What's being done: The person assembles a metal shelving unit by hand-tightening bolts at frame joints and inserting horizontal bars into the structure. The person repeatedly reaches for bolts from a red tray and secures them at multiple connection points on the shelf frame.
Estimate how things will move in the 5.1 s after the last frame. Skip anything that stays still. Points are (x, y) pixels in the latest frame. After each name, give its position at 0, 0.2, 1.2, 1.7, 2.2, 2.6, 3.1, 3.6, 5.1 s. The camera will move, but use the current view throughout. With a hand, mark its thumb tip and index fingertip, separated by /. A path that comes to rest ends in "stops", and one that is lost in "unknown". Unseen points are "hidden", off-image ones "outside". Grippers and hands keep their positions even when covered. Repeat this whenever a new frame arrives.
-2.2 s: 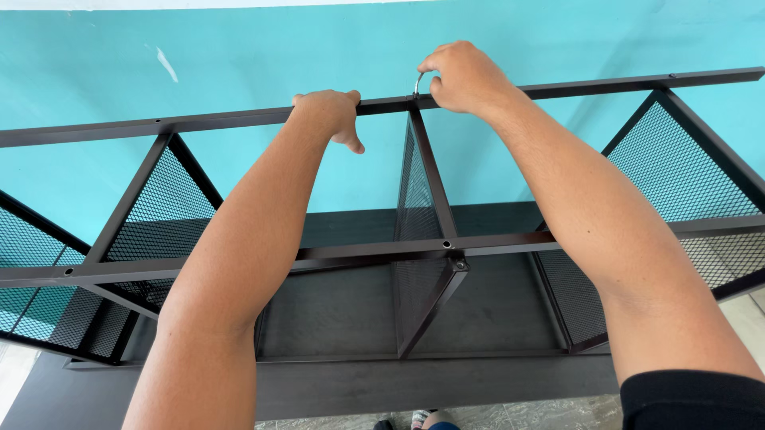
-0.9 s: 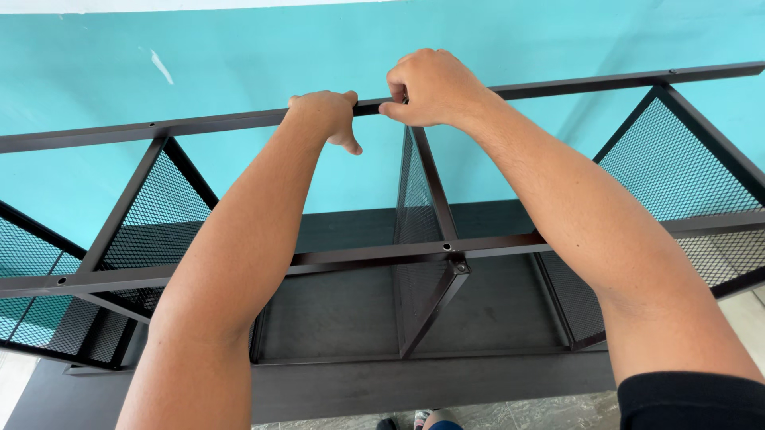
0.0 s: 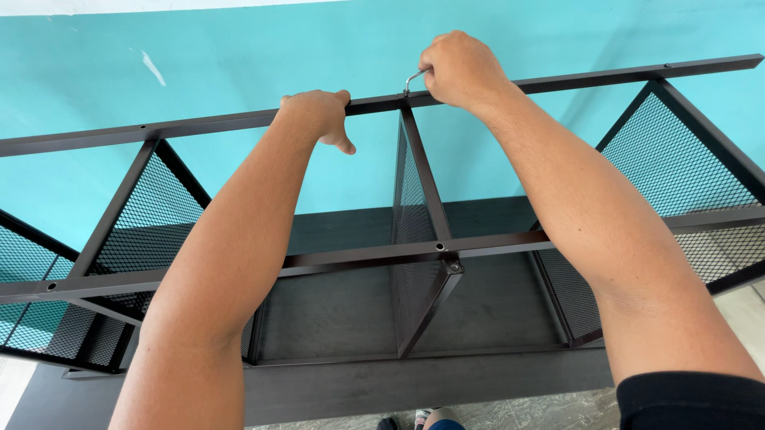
silver hex key: (414, 76) (408, 75) (387, 71) (390, 90) (409, 88) (410, 82) hidden hidden (407, 84)
right hand: (434, 74)/(427, 73) (432, 75)/(414, 68) (401, 79)/(381, 68) (398, 96)/(387, 93) (426, 92)/(413, 84) (421, 79)/(413, 76) (398, 88)/(402, 86) (395, 100)/(376, 107) (418, 78)/(413, 74)

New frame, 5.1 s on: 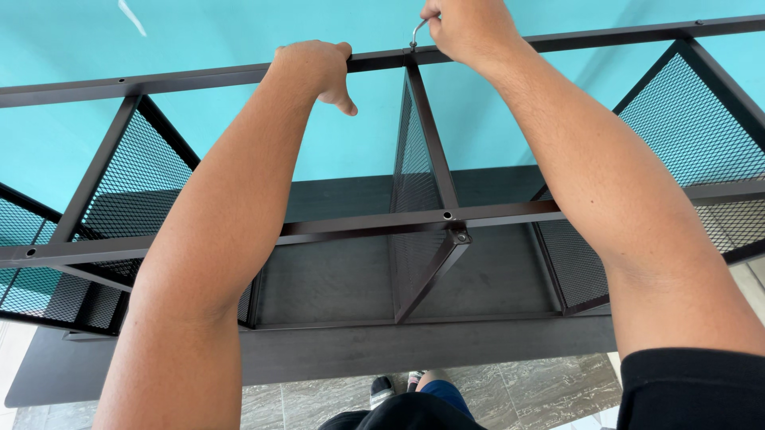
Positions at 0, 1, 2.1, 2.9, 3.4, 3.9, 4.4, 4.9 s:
silver hex key: (420, 26) hidden (415, 30) (408, 51) (405, 50) (414, 23) (413, 17) (411, 28)
black bolt: (412, 47) hidden (416, 44) hidden hidden (419, 36) (424, 25) (423, 33)
left hand: (349, 115)/(338, 60) (350, 116)/(338, 58) (354, 114)/(339, 58) (356, 102)/(335, 64) (356, 103)/(338, 63) (353, 107)/(335, 75) (355, 98)/(332, 78) (357, 99)/(336, 73)
right hand: (433, 19)/(427, 15) (409, 58)/(410, 53) (437, 28)/(407, 15) (414, 44)/(408, 52) (417, 40)/(410, 45) (427, 15)/(416, 17) (435, 9)/(424, 10) (432, 14)/(422, 17)

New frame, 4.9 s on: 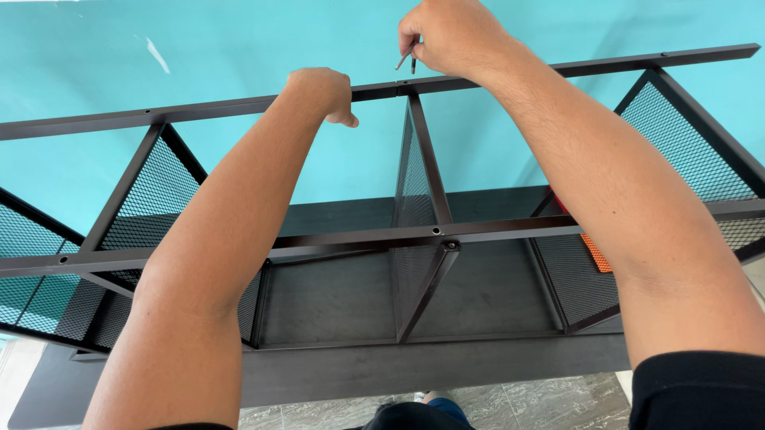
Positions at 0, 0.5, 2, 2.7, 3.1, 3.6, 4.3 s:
silver hex key: (402, 61) (411, 66) outside outside outside (718, 285) (667, 283)
black bolt: (412, 66) (418, 72) outside (750, 405) outside (682, 282) hidden
left hand: (353, 125)/(333, 102) (353, 119)/(342, 76) outside outside outside (719, 281)/(710, 287) (665, 280)/(662, 289)
right hand: (421, 48)/(411, 52) (432, 56)/(416, 58) outside outside outside (692, 286)/(688, 280) (624, 201)/(618, 193)

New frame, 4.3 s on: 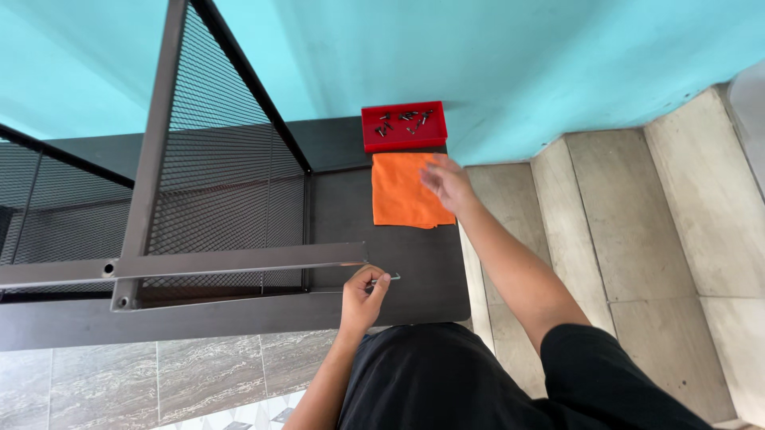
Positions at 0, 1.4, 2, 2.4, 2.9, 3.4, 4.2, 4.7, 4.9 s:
silver hex key: (390, 278) (347, 356) (321, 429) outside outside (85, 313) outside outside outside
left hand: (388, 275)/(384, 284) (338, 358)/(342, 367) outside outside outside outside outside outside outside
right hand: (432, 168)/(435, 157) (357, 358)/(356, 352) (336, 424)/(336, 420) outside (257, 420)/(259, 414) (85, 326)/(86, 307) outside outside outside

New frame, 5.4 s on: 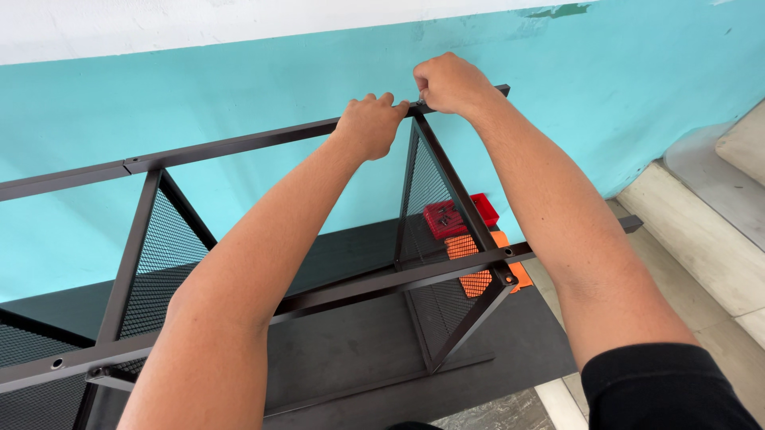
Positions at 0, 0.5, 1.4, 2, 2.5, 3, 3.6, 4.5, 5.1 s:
right hand: (430, 93)/(428, 95) (433, 97)/(433, 94) (431, 97)/(428, 97) (425, 97)/(429, 97) (423, 97)/(427, 95) (414, 105)/(423, 99) (422, 117)/(419, 93) (453, 96)/(421, 94) (423, 90)/(406, 84)

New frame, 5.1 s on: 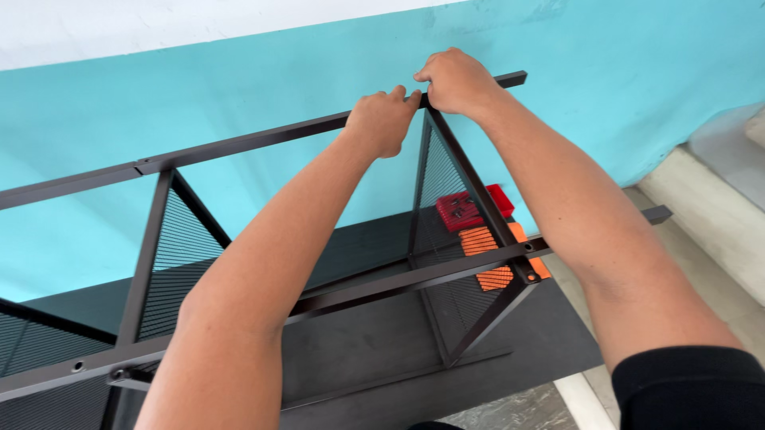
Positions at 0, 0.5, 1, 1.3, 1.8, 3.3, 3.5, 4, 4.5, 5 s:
silver hex key: (435, 86) (432, 83) (439, 92) (443, 86) (419, 81) (431, 85) (418, 80) (418, 93) (428, 90) (438, 87)
left hand: (385, 137)/(407, 98) (375, 114)/(395, 108) (375, 119)/(382, 115) stops
right hand: (435, 84)/(418, 79) (434, 92)/(421, 96) (449, 96)/(440, 86) (455, 85)/(448, 83) (437, 82)/(423, 81) (435, 85)/(430, 86) (433, 81)/(422, 78) (439, 92)/(420, 94) (445, 96)/(442, 92) (454, 80)/(444, 82)

